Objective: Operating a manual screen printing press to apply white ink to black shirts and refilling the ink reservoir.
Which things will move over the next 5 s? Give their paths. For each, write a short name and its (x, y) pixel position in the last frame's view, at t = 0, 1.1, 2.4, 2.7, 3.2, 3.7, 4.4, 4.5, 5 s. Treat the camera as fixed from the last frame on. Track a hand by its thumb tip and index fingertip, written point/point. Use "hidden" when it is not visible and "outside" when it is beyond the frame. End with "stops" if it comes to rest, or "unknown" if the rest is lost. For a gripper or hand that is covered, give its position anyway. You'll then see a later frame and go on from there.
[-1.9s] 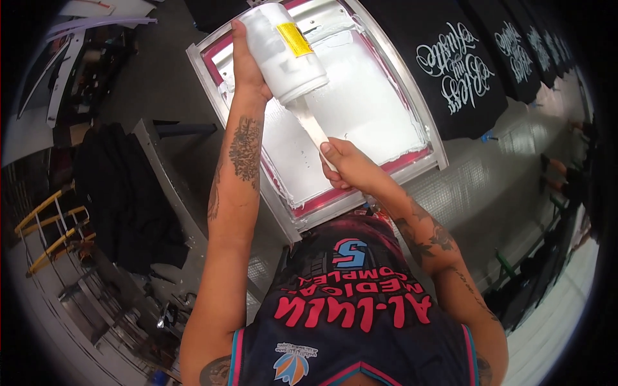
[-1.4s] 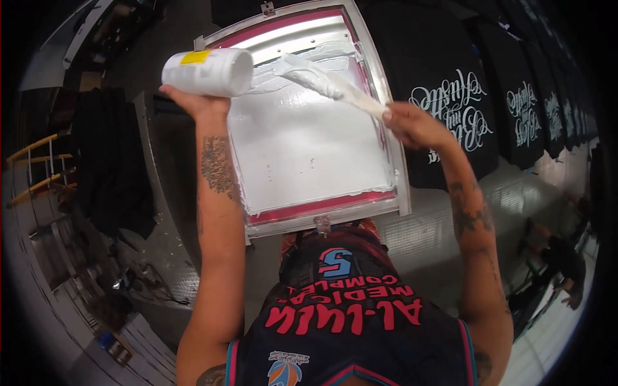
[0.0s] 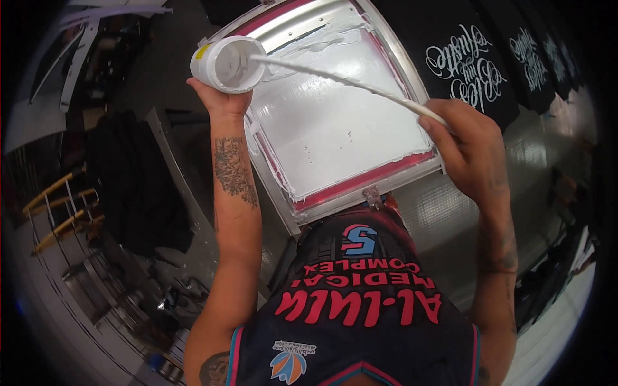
white ink jar with yellow label: (227, 64) (236, 52) (236, 74) (240, 60) (250, 57) (256, 71) (185, 58) (189, 62) (176, 100)
long ink spatula: (346, 82) (327, 68) (325, 108) (335, 87) (333, 96) (305, 138) (296, 112) (306, 106) (310, 52)
left hand: (182, 85)/(216, 48) (167, 88)/(204, 27) (178, 97)/(217, 31) (180, 89)/(221, 36) (187, 81)/(224, 38) (205, 71)/(248, 38) (140, 89)/(173, 30) (145, 92)/(175, 36) (142, 132)/(155, 84)
right hand: (427, 116)/(428, 109) (337, 82)/(352, 84) (323, 112)/(338, 115) (333, 95)/(350, 98) (331, 109)/(347, 119) (311, 143)/(327, 169) (364, 148)/(379, 178) (381, 139)/(399, 167) (368, 56)/(380, 66)

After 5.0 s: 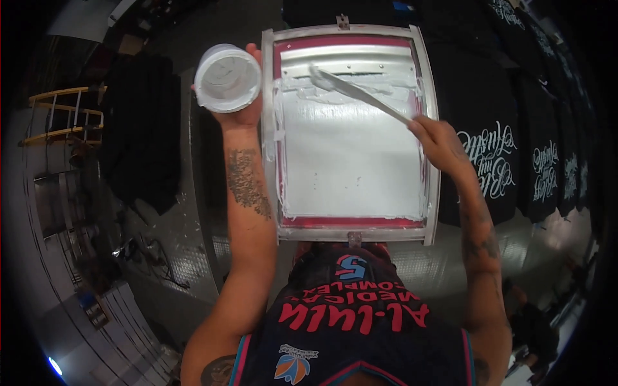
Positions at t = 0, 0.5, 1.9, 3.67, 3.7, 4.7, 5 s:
white ink jar with yellow label: (228, 78) (212, 129) (293, 79) (256, 56) (256, 53) (333, 61) (352, 80)
long ink spatula: (363, 96) (336, 103) (371, 131) (339, 109) (341, 108) (374, 129) (365, 163)
left hand: (183, 91)/(217, 53) (178, 137)/(210, 102) (237, 75)/(283, 45) (180, 67)/(255, 11) (181, 65)/(255, 9) (274, 34)/(334, 22) (303, 47)/(358, 41)
right hand: (410, 123)/(415, 134) (361, 117)/(372, 117) (397, 171)/(403, 174) (349, 145)/(367, 150) (352, 145)/(368, 151) (379, 161)/(384, 171) (372, 180)/(367, 204)

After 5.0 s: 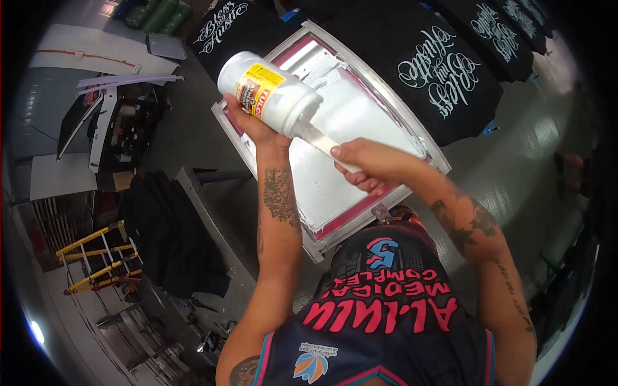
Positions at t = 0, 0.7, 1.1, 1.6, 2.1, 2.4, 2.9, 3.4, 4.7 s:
white ink jar with yellow label: (269, 95) (256, 100) (242, 109) (255, 103) (254, 100) (261, 111) (254, 124) (231, 155) (168, 245)
long ink spatula: (319, 140) (311, 130) (301, 120) (310, 140) (315, 116) (315, 151) (313, 159) (306, 178) (249, 240)
left hand: (222, 99)/(255, 69) (221, 99)/(247, 75) (208, 123)/(235, 91) (214, 106)/(240, 76) (207, 115)/(234, 82) (223, 120)/(251, 86) (234, 118)/(254, 96) (220, 132)/(221, 123) (169, 241)/(169, 206)
right hand: (333, 148)/(345, 168) (321, 145)/(336, 152) (316, 131)/(333, 149) (319, 153)/(336, 163) (319, 125)/(333, 128) (317, 152)/(336, 166) (314, 164)/(332, 178) (304, 180)/(324, 193) (291, 247)/(312, 261)

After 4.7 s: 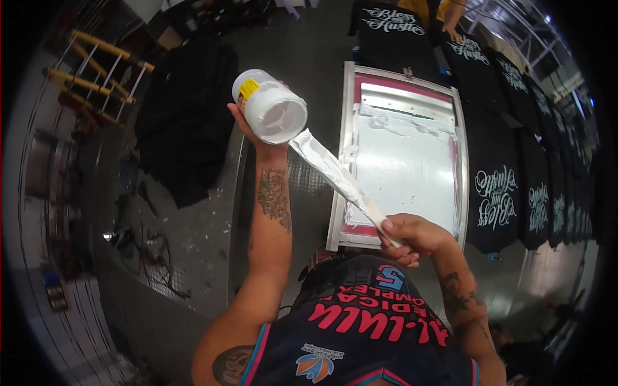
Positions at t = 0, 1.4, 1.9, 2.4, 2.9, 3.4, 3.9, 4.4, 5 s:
white ink jar with yellow label: (268, 106) (198, 233) stops
long ink spatula: (343, 183) (442, 161) (441, 133) (440, 140) (460, 148) (491, 151) (469, 198) (411, 171) (450, 142)
left hand: (229, 107)/(269, 81) (207, 235)/(228, 229) (248, 286)/(260, 282) (283, 315)/(290, 316) (289, 302)/(292, 303) (290, 290)/(294, 293) (265, 256)/(268, 258) (267, 274)/(270, 275) (275, 272)/(276, 273)
right hand: (386, 219)/(390, 244) (463, 180)/(452, 198) (464, 150)/(465, 153) (461, 150)/(463, 146) (479, 157)/(483, 154) (509, 167)/(512, 166) (476, 215)/(463, 221) (436, 208)/(443, 205) (472, 158)/(475, 156)

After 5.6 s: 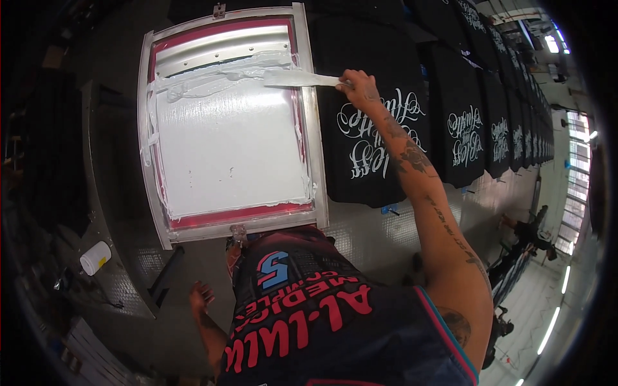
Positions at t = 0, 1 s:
long ink spatula: (304, 79) (84, 246)
left hand: (196, 282)/(198, 281) (162, 279)/(166, 276)
right hand: (339, 87)/(343, 82) (100, 243)/(94, 235)

